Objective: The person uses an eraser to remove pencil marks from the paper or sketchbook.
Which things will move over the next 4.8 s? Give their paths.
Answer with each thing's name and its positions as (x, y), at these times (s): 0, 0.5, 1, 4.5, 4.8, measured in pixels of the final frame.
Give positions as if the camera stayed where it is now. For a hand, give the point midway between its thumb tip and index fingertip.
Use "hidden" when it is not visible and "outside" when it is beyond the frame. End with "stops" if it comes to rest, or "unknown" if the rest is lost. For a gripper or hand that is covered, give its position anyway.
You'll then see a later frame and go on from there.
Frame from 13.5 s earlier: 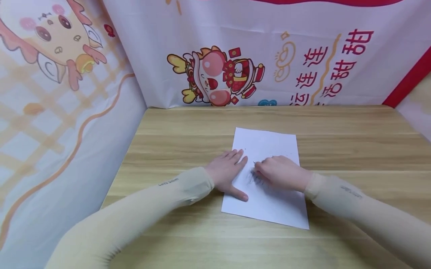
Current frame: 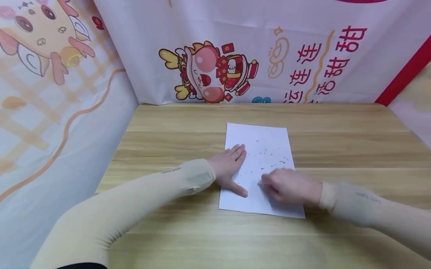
small white eraser: hidden hidden (272, 160) (258, 172) (259, 137)
left hand: (243, 171) (244, 172) (244, 172) (252, 172) unknown

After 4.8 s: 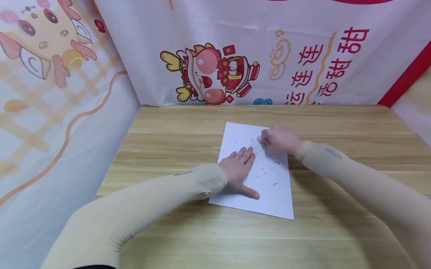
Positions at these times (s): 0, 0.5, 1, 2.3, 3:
small white eraser: (261, 139) (268, 147) (271, 169) (299, 159) (301, 165)
right hand: (259, 145) (265, 150) (271, 170) (300, 165) (300, 161)

